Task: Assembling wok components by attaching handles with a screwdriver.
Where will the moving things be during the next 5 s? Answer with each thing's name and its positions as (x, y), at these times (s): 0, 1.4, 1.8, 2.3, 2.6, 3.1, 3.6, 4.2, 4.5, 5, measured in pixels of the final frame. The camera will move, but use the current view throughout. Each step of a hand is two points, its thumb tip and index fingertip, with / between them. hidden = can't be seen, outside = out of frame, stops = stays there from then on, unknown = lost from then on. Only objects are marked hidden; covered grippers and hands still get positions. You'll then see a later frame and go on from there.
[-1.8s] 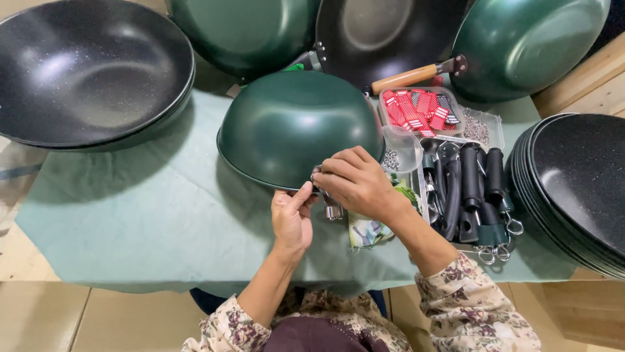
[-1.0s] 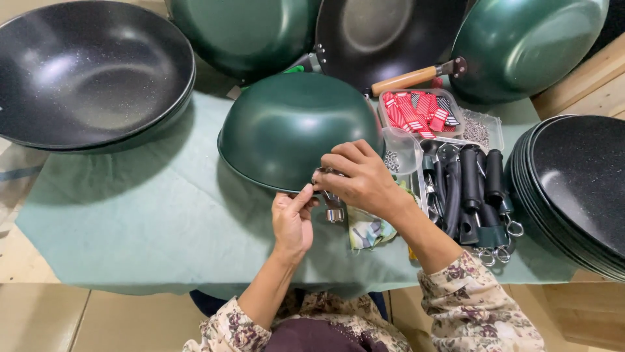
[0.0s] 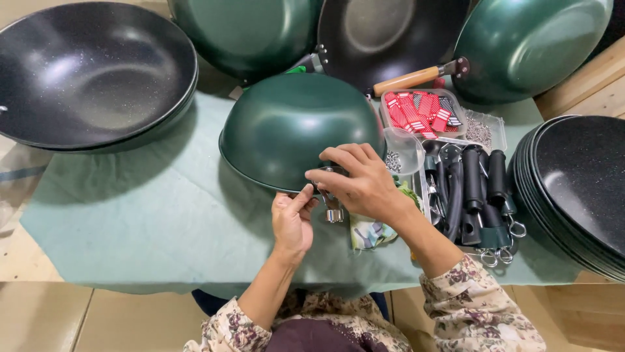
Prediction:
green wok with black speckled interior and metal handle bracket: (300, 131) (302, 133) (302, 134) (295, 135) (293, 140) (293, 147) (298, 152) (305, 131) (293, 121) (295, 137)
left hand: (310, 183)/(303, 180) (310, 185)/(304, 182) (311, 185)/(303, 179) (296, 188)/(286, 182) (290, 198)/(281, 186) (245, 198)/(205, 163) (217, 185)/(206, 152) (218, 171)/(220, 165) (230, 183)/(231, 179) (247, 193)/(245, 195)
right hand: (319, 178)/(314, 177) (349, 175)/(332, 193) (347, 174)/(319, 185) (381, 169)/(369, 140) (378, 151)/(364, 125) (370, 158)/(356, 130) (383, 146)/(378, 117) (375, 142)/(378, 145) (373, 148)/(373, 136) (386, 157)/(391, 135)

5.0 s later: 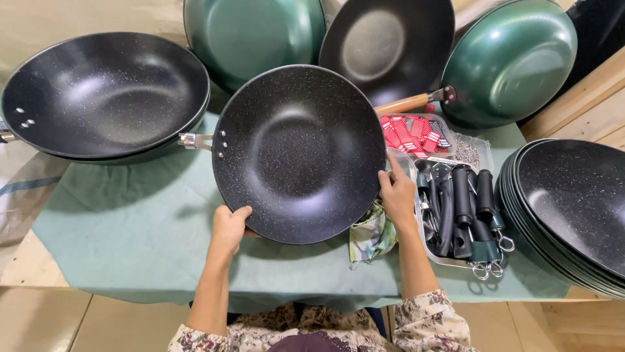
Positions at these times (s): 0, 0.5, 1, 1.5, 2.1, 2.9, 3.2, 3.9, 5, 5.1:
yellow-handled screwdriver: hidden hidden hidden hidden (414, 254) (446, 283) (467, 289) (294, 152) (286, 143) (285, 142)
left hand: (252, 206)/(250, 208) (262, 213)/(261, 218) (270, 209)/(274, 217) (350, 247)/(360, 235) (412, 238)/(419, 229) (413, 252)/(429, 248) (408, 268)/(423, 270) (209, 192)/(198, 188) (229, 165)/(226, 163) (227, 164)/(225, 163)
right hand: (383, 175)/(387, 154) (381, 172)/(384, 153) (382, 163)/(382, 150) (388, 182)/(385, 172) (442, 259)/(436, 248) (485, 307)/(490, 293) (527, 309)/(520, 302) (322, 147)/(321, 137) (314, 136)/(313, 127) (314, 135)/(312, 127)

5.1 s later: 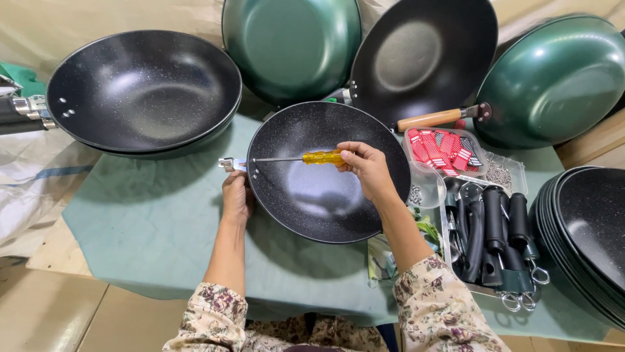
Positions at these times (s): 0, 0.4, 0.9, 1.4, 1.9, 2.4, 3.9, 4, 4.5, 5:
left hand: (249, 173)/(247, 171) (248, 173)/(246, 170) (247, 168)/(246, 165) (248, 158)/(249, 158) (250, 155)/(251, 155) (251, 150)/(253, 156) (245, 151)/(249, 147) stops
right hand: (340, 153)/(338, 144) (340, 156)/(338, 139) (342, 152)/(340, 148) (344, 158)/(344, 144) (345, 161)/(345, 157) (345, 157)/(346, 146) (344, 161)/(344, 151) (346, 158)/(344, 154) (344, 157)/(344, 150) (340, 166)/(342, 156)

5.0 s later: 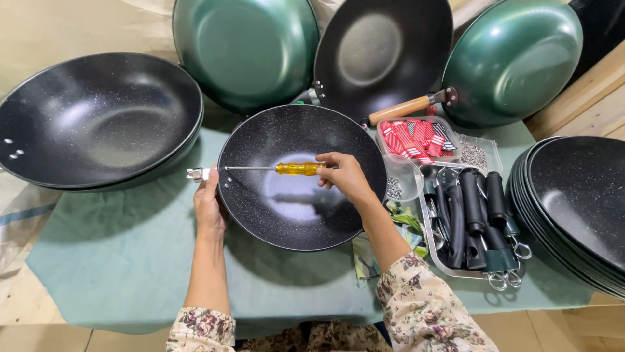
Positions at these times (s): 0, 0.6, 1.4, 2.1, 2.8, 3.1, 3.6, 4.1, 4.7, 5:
left hand: (214, 168)/(220, 164) (214, 168)/(221, 164) (215, 169)/(220, 164) (213, 166)/(221, 165) (211, 166)/(221, 173) (211, 166)/(221, 174) (220, 165)/(220, 172) (221, 159)/(220, 170) (212, 180)/(210, 179) (222, 184)/(218, 181)

